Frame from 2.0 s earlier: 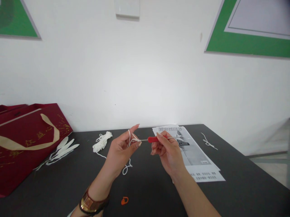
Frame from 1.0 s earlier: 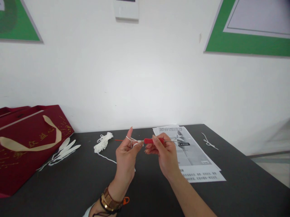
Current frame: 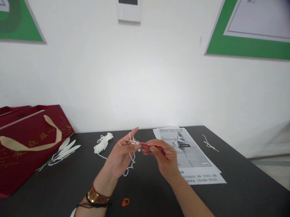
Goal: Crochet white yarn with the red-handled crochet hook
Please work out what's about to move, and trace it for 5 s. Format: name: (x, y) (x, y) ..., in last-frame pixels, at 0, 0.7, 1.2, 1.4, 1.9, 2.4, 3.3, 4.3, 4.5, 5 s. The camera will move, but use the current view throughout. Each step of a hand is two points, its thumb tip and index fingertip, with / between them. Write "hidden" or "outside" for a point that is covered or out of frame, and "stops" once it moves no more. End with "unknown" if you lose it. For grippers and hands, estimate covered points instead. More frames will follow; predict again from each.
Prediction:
red-handled crochet hook: (150, 146) (158, 141) (162, 142) (161, 142) (157, 140) (150, 142) (156, 143) (160, 147) (162, 150) (163, 152)
small white crochet piece with working yarn: (137, 143) (134, 143) (135, 146) (135, 146) (138, 146) (141, 144) (144, 146) (146, 153) (146, 155) (146, 156)
left hand: (140, 145)/(138, 128) (136, 144)/(132, 124) (139, 147)/(135, 125) (139, 148)/(136, 126) (142, 147)/(137, 126) (146, 144)/(139, 127) (146, 146)/(145, 129) (142, 151)/(141, 127) (141, 153)/(141, 127) (143, 156)/(141, 127)
right hand: (150, 147)/(148, 145) (161, 138)/(159, 140) (164, 138)/(161, 141) (165, 138)/(162, 141) (162, 134)/(159, 138) (153, 138)/(151, 140) (148, 144)/(145, 142) (150, 149)/(151, 148) (150, 153)/(152, 152) (150, 154)/(153, 153)

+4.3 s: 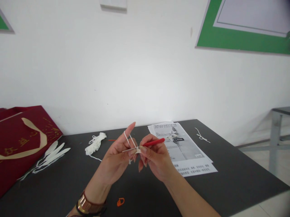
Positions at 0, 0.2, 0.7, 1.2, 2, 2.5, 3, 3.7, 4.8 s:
red-handled crochet hook: (153, 143) (155, 146) (155, 148) (154, 153) (152, 152) (144, 148) (143, 141) (141, 143) (148, 151)
small white crochet piece with working yarn: (138, 150) (138, 153) (138, 153) (136, 155) (136, 150) (131, 148) (129, 143) (127, 147) (134, 149)
left hand: (134, 149)/(133, 124) (133, 151)/(132, 124) (135, 154)/(132, 124) (131, 152)/(133, 123) (135, 150)/(132, 123) (132, 146)/(126, 121) (129, 144)/(126, 121) (127, 147)/(125, 121) (131, 150)/(131, 122)
right hand: (142, 147)/(143, 145) (142, 150)/(145, 149) (142, 152)/(145, 150) (139, 155)/(143, 154) (138, 153)/(142, 152) (136, 149)/(138, 146) (144, 141)/(142, 140) (142, 141)/(139, 142) (137, 151)/(140, 149)

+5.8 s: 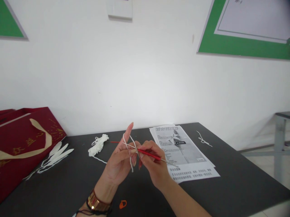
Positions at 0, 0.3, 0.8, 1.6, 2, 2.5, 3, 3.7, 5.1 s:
red-handled crochet hook: (149, 154) (148, 159) (145, 148) (143, 148) (145, 143) (147, 143) (144, 144) (136, 140) (135, 142)
small white crochet piece with working yarn: (136, 151) (137, 151) (136, 152) (132, 150) (132, 147) (134, 144) (136, 145) (132, 140) (130, 139)
left hand: (136, 150)/(133, 124) (138, 149)/(132, 125) (136, 149)/(131, 125) (131, 150)/(128, 123) (131, 148)/(121, 121) (134, 143)/(116, 120) (135, 145)/(127, 122) (131, 140)/(122, 123) (130, 140)/(123, 123)
right hand: (139, 152)/(140, 152) (139, 155)/(138, 153) (140, 146)/(142, 145) (144, 148)/(143, 145) (149, 139)/(146, 140) (151, 142)/(148, 141) (148, 137)/(140, 144) (129, 161)/(131, 172) unknown

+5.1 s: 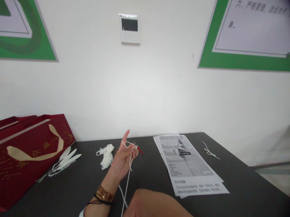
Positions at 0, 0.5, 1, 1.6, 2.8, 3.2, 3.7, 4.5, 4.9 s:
red-handled crochet hook: (140, 150) (152, 169) (154, 173) (154, 172) (140, 153) (145, 150) (154, 155) (152, 156) (158, 156)
small white crochet piece with working yarn: (135, 147) (150, 167) (150, 167) (150, 166) (131, 156) (134, 153) (140, 151) (137, 162) (139, 167)
left hand: (135, 148)/(129, 131) (148, 167)/(147, 142) (149, 166)/(151, 152) (149, 164)/(149, 151) (129, 156)/(127, 136) (132, 153)/(129, 135) (139, 150)/(133, 136) (132, 163)/(138, 141) (134, 168)/(141, 144)

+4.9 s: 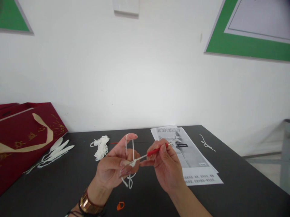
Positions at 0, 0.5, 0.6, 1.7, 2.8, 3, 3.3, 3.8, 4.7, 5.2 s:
red-handled crochet hook: (156, 151) (164, 151) (166, 151) (167, 175) (143, 169) (150, 173) (157, 178) (171, 158) (157, 146) (150, 164)
small white crochet piece with working yarn: (133, 163) (134, 165) (134, 165) (133, 159) (137, 151) (136, 151) (134, 152) (135, 156) (141, 148) (139, 147)
left hand: (127, 163)/(136, 137) (129, 164)/(138, 139) (129, 164)/(138, 139) (130, 157)/(138, 136) (134, 149)/(129, 125) (132, 150)/(130, 127) (130, 150)/(129, 126) (131, 152)/(134, 129) (139, 150)/(134, 130) (137, 148)/(136, 131)
right hand: (161, 144)/(158, 150) (170, 146)/(166, 151) (171, 146)/(167, 151) (167, 176)/(160, 172) (146, 175)/(140, 174) (149, 176)/(143, 173) (155, 177)/(151, 173) (172, 156)/(169, 158) (159, 141)/(159, 146) (151, 169)/(144, 162)

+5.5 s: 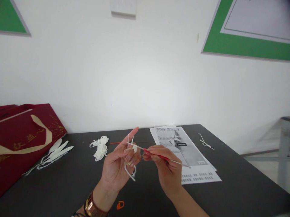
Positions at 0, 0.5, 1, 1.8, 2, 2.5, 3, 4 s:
red-handled crochet hook: (155, 154) (160, 150) (162, 151) (165, 154) (165, 155) (166, 152) (163, 146) (157, 144)
small white crochet piece with working yarn: (135, 148) (131, 148) (130, 149) (131, 154) (130, 154) (132, 155) (134, 154) (139, 147)
left hand: (131, 150)/(137, 129) (127, 149)/(134, 128) (125, 149)/(133, 129) (126, 151)/(137, 133) (125, 150)/(137, 133) (127, 153)/(138, 135) (131, 153)/(139, 135) (140, 149)/(138, 132)
right hand: (152, 156)/(151, 153) (159, 150)/(157, 147) (161, 151)/(160, 149) (163, 156)/(162, 155) (163, 157)/(162, 156) (165, 153)/(164, 152) (164, 143)/(163, 147) (158, 140)/(159, 145)

